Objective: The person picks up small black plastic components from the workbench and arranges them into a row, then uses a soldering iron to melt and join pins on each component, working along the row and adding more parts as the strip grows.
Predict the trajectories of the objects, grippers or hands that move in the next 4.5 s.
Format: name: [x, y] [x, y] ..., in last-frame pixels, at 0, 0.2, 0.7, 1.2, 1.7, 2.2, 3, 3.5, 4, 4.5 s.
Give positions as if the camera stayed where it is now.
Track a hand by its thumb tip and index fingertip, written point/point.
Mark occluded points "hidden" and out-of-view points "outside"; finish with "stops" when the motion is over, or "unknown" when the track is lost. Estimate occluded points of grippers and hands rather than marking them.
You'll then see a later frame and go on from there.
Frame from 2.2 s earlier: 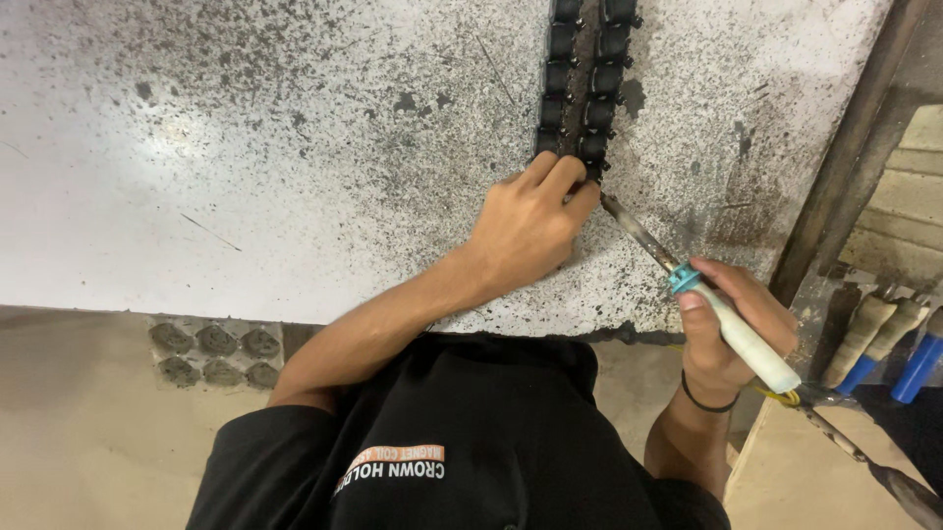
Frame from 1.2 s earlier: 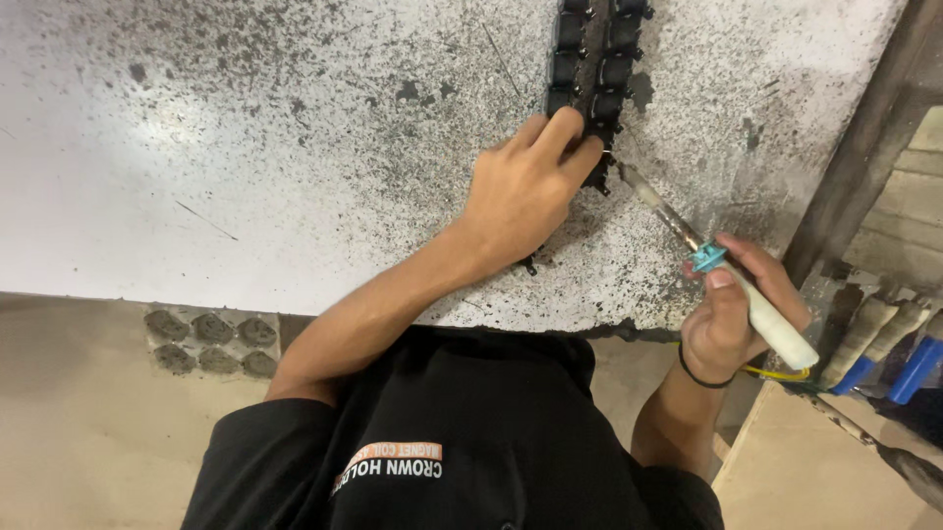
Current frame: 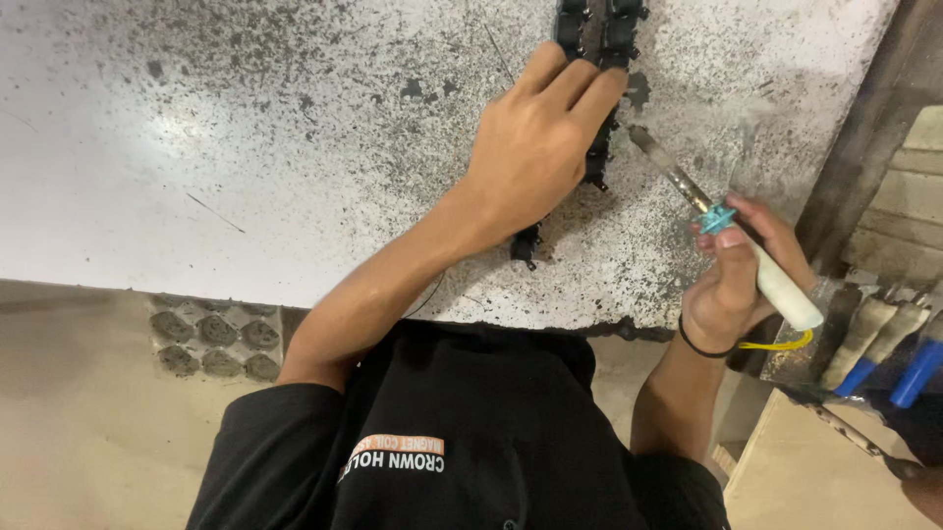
white soldering iron with teal collar: [725, 228] [721, 226] [710, 212] [731, 199] [737, 189] [723, 179] [767, 146] [759, 127] [790, 100] [775, 93]
thin solder wire: [616, 121] [617, 126] [622, 117] [627, 109] [632, 101] [638, 86] [647, 60] hidden hidden hidden
left hand: [586, 110]/[610, 87] [580, 131]/[602, 111] [590, 141]/[603, 127] [597, 90]/[619, 66] [595, 111]/[612, 96] [610, 107]/[630, 84] [609, 66]/[624, 51] [618, 73]/[636, 46] unknown
right hand: [734, 236]/[739, 204] [730, 234]/[735, 207] [700, 208]/[719, 190] [750, 203]/[766, 174] [744, 195]/[772, 170] [713, 180]/[738, 154] [776, 150]/[809, 129] [756, 131]/[771, 98] [805, 107]/[834, 77] [782, 97]/[798, 68]

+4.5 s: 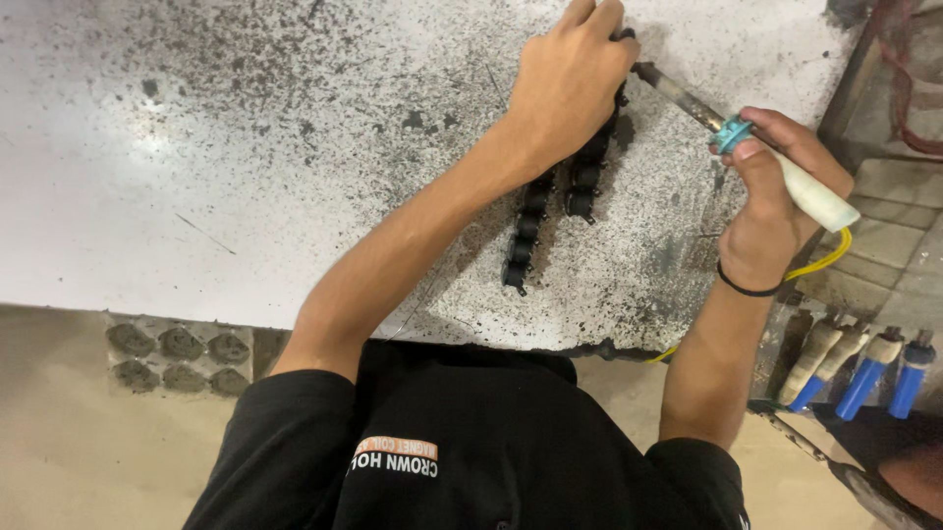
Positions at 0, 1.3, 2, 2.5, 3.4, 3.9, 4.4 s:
white soldering iron with teal collar: [743, 143] [751, 285] [792, 336] stops
soldering iron with cream taped handle: [822, 337] [822, 337] [822, 337] [812, 296] [783, 417] [762, 427] [646, 333]
thin solder wire: hidden [416, 268] [498, 128] outside [598, 314] hidden hidden
left hand: [605, 67]/[617, 60] [567, 6]/outside outside outside [586, 312]/[586, 310] [588, 315]/[589, 311] [615, 327]/[624, 325]
right hand: [749, 147]/[763, 122] [759, 291]/[775, 264] [752, 342]/[748, 315] [773, 323]/[791, 318] [752, 416]/[769, 416] [733, 420]/[750, 415] [608, 345]/[635, 348]

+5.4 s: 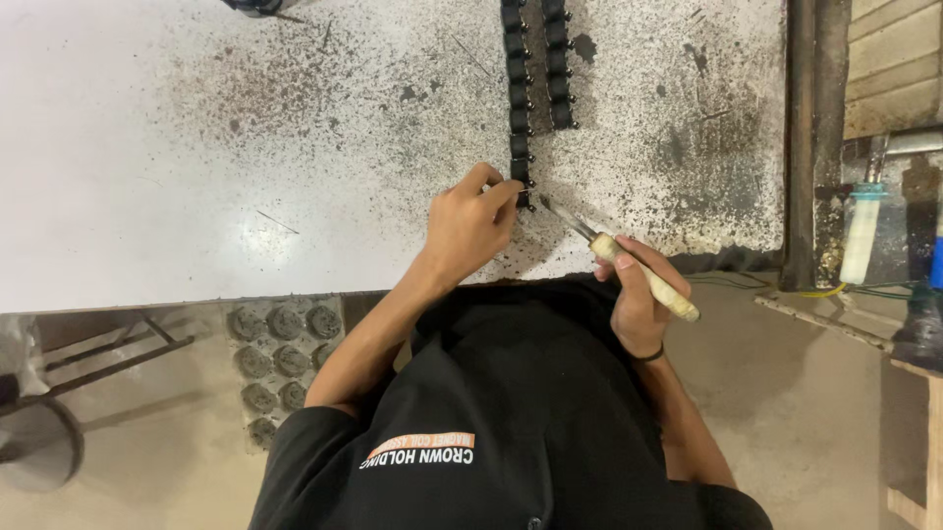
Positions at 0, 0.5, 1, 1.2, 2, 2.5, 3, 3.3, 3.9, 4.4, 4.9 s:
soldering iron with cream taped handle: [609, 249] [609, 249] [610, 248] [608, 249] [614, 250] [609, 250] [609, 248] [640, 226] [608, 228] stops
right hand: [627, 259]/[622, 238] [630, 254]/[621, 237] [628, 255]/[620, 236] [628, 255]/[618, 238] [630, 258]/[622, 240] [629, 257]/[622, 238] [631, 256]/[621, 239] [660, 239]/[653, 219] [626, 235]/[619, 217] stops

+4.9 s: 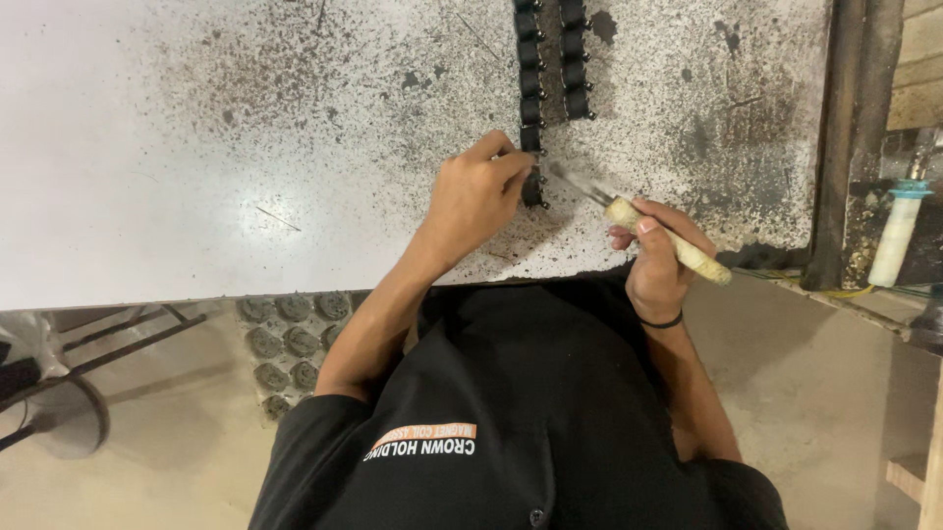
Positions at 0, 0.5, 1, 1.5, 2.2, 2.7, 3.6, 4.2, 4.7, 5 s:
soldering iron with cream taped handle: [628, 216] [626, 217] [630, 213] [641, 211] [623, 197] [624, 199] [636, 199] [630, 199] [633, 180] [629, 177]
thin solder wire: [536, 165] hidden hidden hidden [540, 140] hidden hidden hidden [539, 78] [548, 110]
left hand: [523, 170]/[531, 162] [522, 174]/[532, 164] [523, 172]/[530, 165] [531, 169]/[530, 163] [521, 153]/[530, 144] [523, 146]/[534, 141] [531, 150]/[537, 144] [534, 144]/[536, 140] [502, 115]/[509, 95] [521, 117]/[541, 101]
right hand: [646, 223]/[638, 204] [647, 224]/[639, 206] [648, 223]/[640, 203] [666, 219]/[655, 199] [642, 204]/[634, 184] [644, 206]/[635, 188] [657, 210]/[650, 190] [651, 210]/[644, 188] [665, 195]/[654, 173] [656, 190]/[648, 169]

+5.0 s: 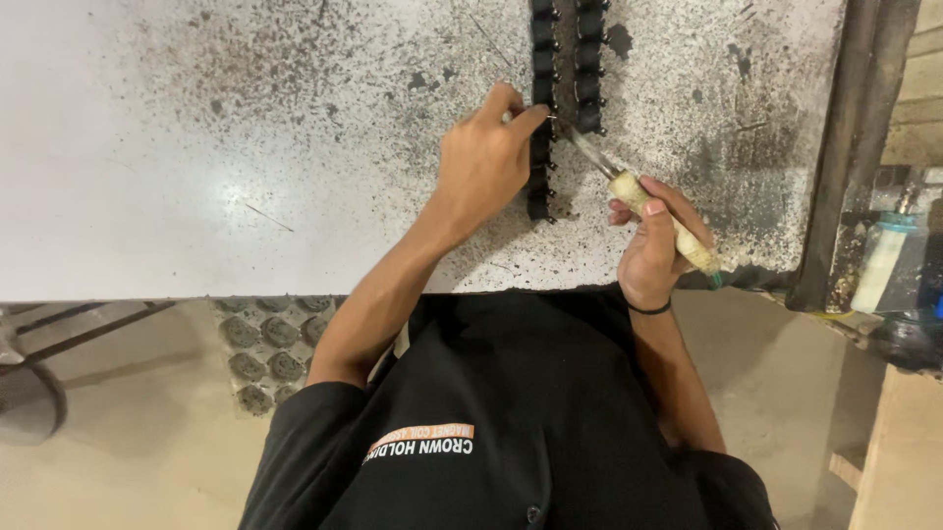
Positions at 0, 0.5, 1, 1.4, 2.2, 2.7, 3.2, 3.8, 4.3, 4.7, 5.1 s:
soldering iron with cream taped handle: [629, 190] [626, 186] [634, 185] [632, 184] [668, 158] [635, 156] [632, 153] [632, 153] [632, 151] [682, 140] [644, 119]
thin solder wire: [553, 118] [552, 119] [551, 118] [550, 117] [548, 98] [547, 86] [555, 89] hidden hidden hidden hidden
left hand: [525, 122]/[546, 108] [536, 127]/[543, 118] [533, 128]/[541, 121] [535, 123]/[542, 119] [539, 105]/[544, 109] [522, 101]/[540, 84] [531, 101]/[540, 89] [532, 101]/[540, 92] [534, 88]/[540, 84] [544, 77]/[538, 83] outside
right hand: [655, 204]/[648, 183] [651, 201]/[640, 178] [658, 200]/[647, 177] [654, 200]/[645, 175] [687, 175]/[678, 150] [658, 166]/[645, 147] [658, 159]/[643, 140] [664, 160]/[647, 141] [661, 158]/[646, 139] [704, 152]/[690, 128] [669, 122]/[658, 107]

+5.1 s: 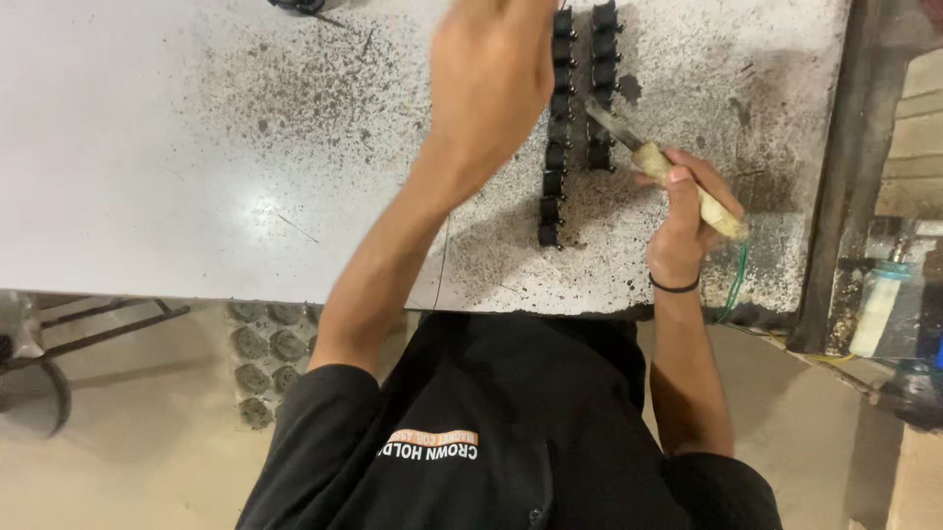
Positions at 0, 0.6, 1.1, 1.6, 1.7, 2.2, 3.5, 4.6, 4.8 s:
soldering iron with cream taped handle: [654, 162] [647, 159] [646, 160] [653, 162] [645, 163] [645, 161] [648, 134] stops
thin solder wire: hidden [572, 100] [572, 101] hidden hidden hidden [570, 81] hidden hidden
left hand: [543, 31]/[577, 10] [557, 102]/[563, 98] [556, 109]/[564, 102] [556, 115]/[560, 106] [561, 116]/[560, 110] [553, 110]/[562, 103] [552, 91]/[561, 81] stops
right hand: [678, 166]/[668, 152] [674, 164]/[663, 147] [675, 163]/[662, 148] [677, 166]/[665, 151] [678, 166]/[665, 152] [670, 169]/[658, 151] [677, 136]/[666, 122] stops

